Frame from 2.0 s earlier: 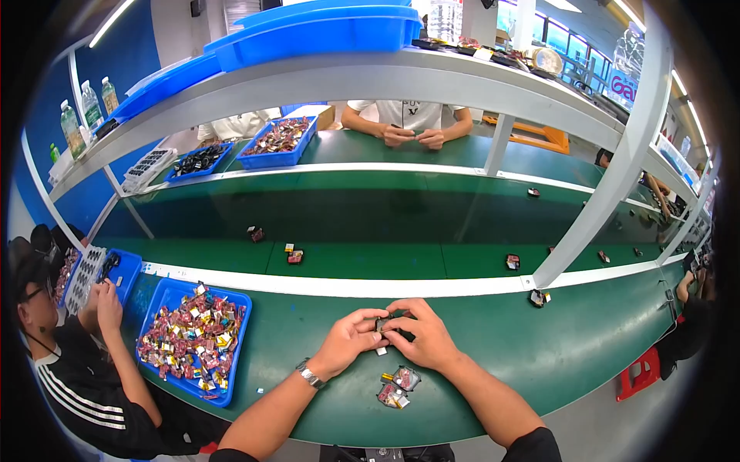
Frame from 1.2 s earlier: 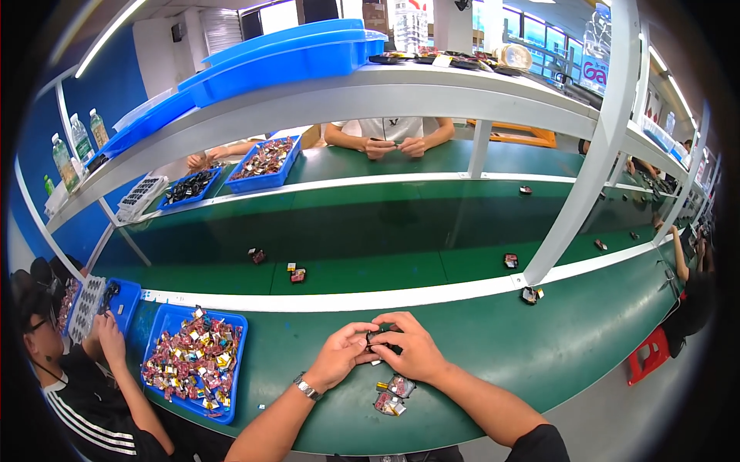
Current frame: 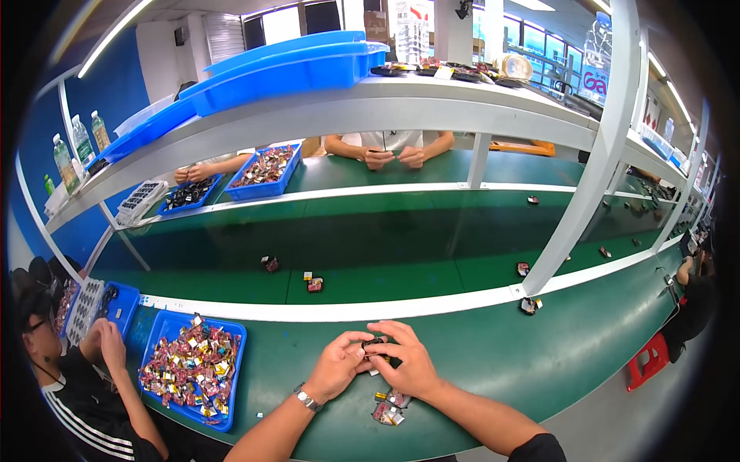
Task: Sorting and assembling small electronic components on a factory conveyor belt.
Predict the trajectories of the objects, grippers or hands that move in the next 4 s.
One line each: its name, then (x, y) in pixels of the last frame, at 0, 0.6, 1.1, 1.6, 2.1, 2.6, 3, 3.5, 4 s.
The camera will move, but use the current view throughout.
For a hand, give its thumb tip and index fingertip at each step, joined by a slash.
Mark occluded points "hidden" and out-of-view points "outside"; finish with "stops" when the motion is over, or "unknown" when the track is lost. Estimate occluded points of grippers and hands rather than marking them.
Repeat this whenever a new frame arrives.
small black and red circuit module: (376, 348) (364, 350) (357, 353) (360, 354) (366, 361) (406, 278) (471, 271) stops
small black and red circuit module: (314, 284) (314, 284) (314, 284) (314, 284) (314, 284) (314, 284) (335, 289) (351, 377) (339, 365)
left hand: (363, 350)/(369, 338) (364, 348)/(372, 334) (365, 348)/(372, 335) (365, 346)/(373, 335) (364, 346)/(368, 338) (343, 331)/(343, 320) (343, 332)/(346, 323) (358, 340)/(373, 340) (364, 345)/(373, 332)
right hand: (375, 358)/(369, 347) (381, 351)/(376, 345) (381, 353)/(377, 345) (381, 352)/(377, 342) (374, 350)/(374, 337) (418, 269)/(423, 266) (357, 289)/(378, 278) (394, 359)/(386, 332) (381, 356)/(376, 342)

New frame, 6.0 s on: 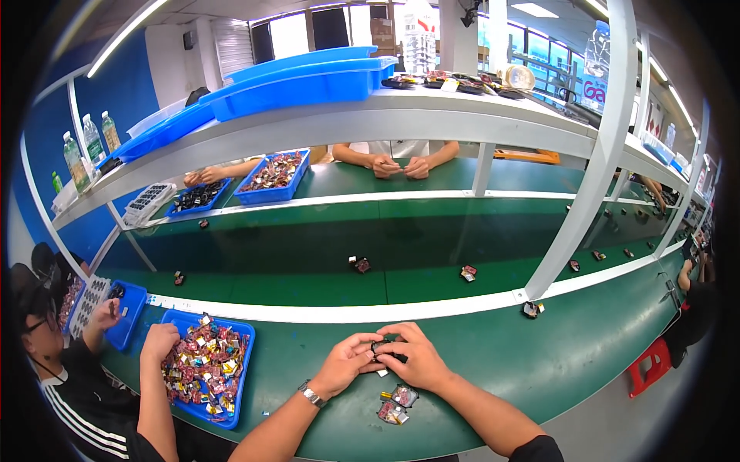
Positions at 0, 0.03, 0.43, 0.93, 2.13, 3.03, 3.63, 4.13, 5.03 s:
small black and red circuit module: (380, 348) (380, 348) (380, 347) (383, 347) (381, 347) (376, 346) (375, 347) (378, 347) (424, 268)
left hand: (372, 352)/(380, 338) (372, 352)/(380, 338) (372, 352)/(379, 338) (372, 352)/(379, 339) (368, 349)/(376, 338) (368, 347)/(376, 335) (370, 348)/(377, 336) (368, 348)/(374, 337) (353, 336)/(358, 327)
right hand: (382, 358)/(379, 351) (382, 358)/(379, 351) (382, 358)/(377, 350) (383, 357)/(377, 349) (379, 358)/(374, 348) (383, 354)/(380, 347) (384, 352)/(381, 345) (382, 349)/(382, 349) (418, 274)/(424, 264)

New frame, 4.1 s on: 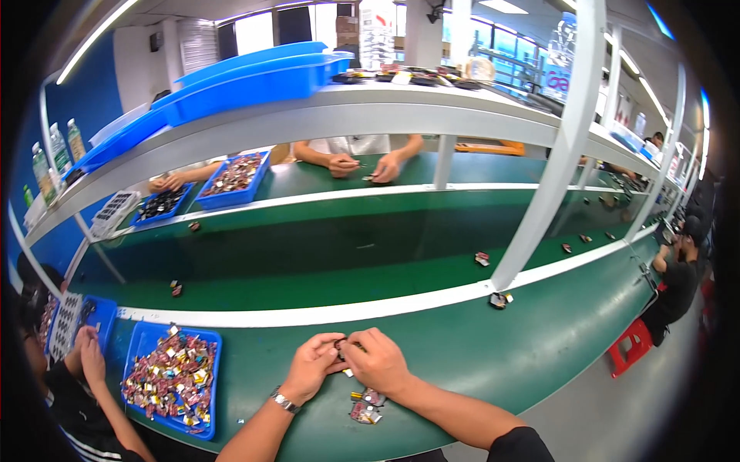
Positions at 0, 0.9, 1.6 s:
small black and red circuit module: (342, 348) (386, 265) (395, 265)
left hand: (334, 349)/(340, 337) (319, 337)/(323, 328) (326, 340)/(330, 334)
right hand: (348, 349)/(349, 349) (381, 271)/(387, 261) (365, 363)/(354, 335)

